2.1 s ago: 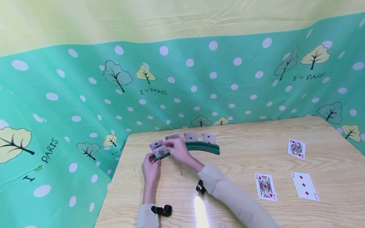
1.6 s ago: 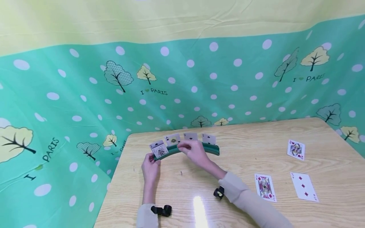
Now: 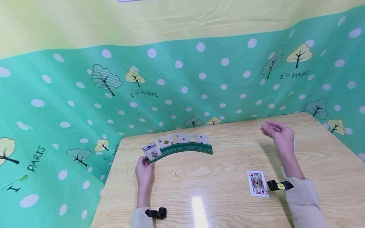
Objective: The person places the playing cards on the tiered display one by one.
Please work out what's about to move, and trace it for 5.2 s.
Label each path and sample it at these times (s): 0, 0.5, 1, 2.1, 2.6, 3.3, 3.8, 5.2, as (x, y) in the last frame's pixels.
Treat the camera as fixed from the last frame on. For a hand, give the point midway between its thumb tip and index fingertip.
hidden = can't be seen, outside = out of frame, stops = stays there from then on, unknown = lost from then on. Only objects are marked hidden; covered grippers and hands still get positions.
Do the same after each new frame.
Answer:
queen of hearts card: (284, 145) (284, 145) (284, 145) (286, 145) (275, 146) (273, 149) (275, 146) (263, 130)
right hand: (266, 124) (277, 129) (288, 131) (288, 139) (276, 143) (276, 148) (276, 140) (268, 120)

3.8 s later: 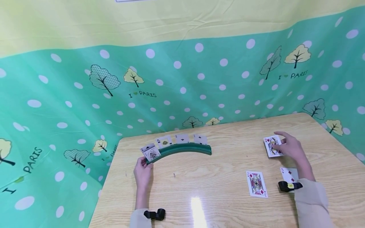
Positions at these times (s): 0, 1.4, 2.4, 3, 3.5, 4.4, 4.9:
queen of hearts card: (274, 146) (262, 131) (224, 125) (211, 126) (200, 129) (185, 134) (183, 136)
right hand: (275, 140) (267, 121) (228, 115) (215, 116) (203, 119) (188, 124) (186, 127)

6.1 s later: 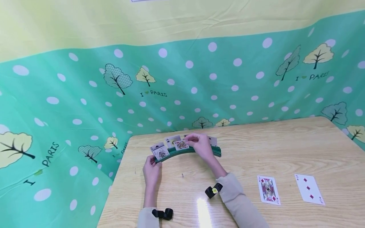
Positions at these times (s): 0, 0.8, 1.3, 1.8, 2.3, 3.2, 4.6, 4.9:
right hand: (182, 142) (180, 147) (180, 147) (181, 141) (195, 133) (225, 129) (268, 134) (280, 134)

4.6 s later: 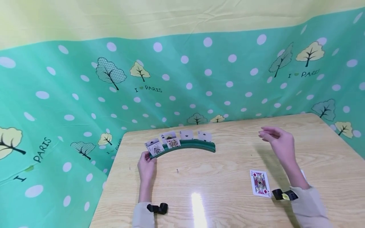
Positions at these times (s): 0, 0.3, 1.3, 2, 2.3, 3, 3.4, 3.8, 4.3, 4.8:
three of diamonds card: (303, 174) (303, 174) (303, 174) hidden hidden hidden (295, 150) (294, 143) (285, 131) (267, 127)
right hand: (261, 130) (272, 130) (287, 151) unknown

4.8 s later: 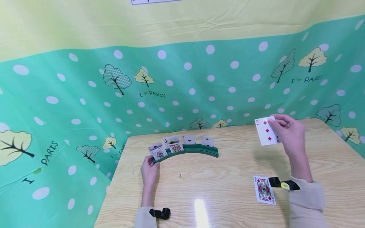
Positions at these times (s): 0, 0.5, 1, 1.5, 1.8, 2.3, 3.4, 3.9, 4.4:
three of diamonds card: (267, 130) (246, 130) (235, 130) (215, 133) (205, 135) (194, 140) (191, 145) stops
right hand: (270, 118) (249, 121) (237, 119) (217, 125) (207, 129) (197, 136) (192, 143) stops

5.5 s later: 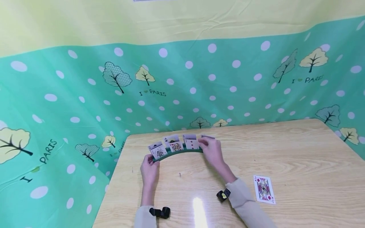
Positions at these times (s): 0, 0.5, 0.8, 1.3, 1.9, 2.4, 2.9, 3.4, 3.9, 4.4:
jack of diamonds card: (264, 189) (264, 189) (264, 189) (265, 190) (260, 175) (260, 160) (259, 151) (249, 143) (239, 138) (232, 135)
right hand: (196, 142) (223, 142) (243, 151) (256, 178) (257, 169) (258, 152) (258, 140) (250, 134) (243, 129) (236, 127)

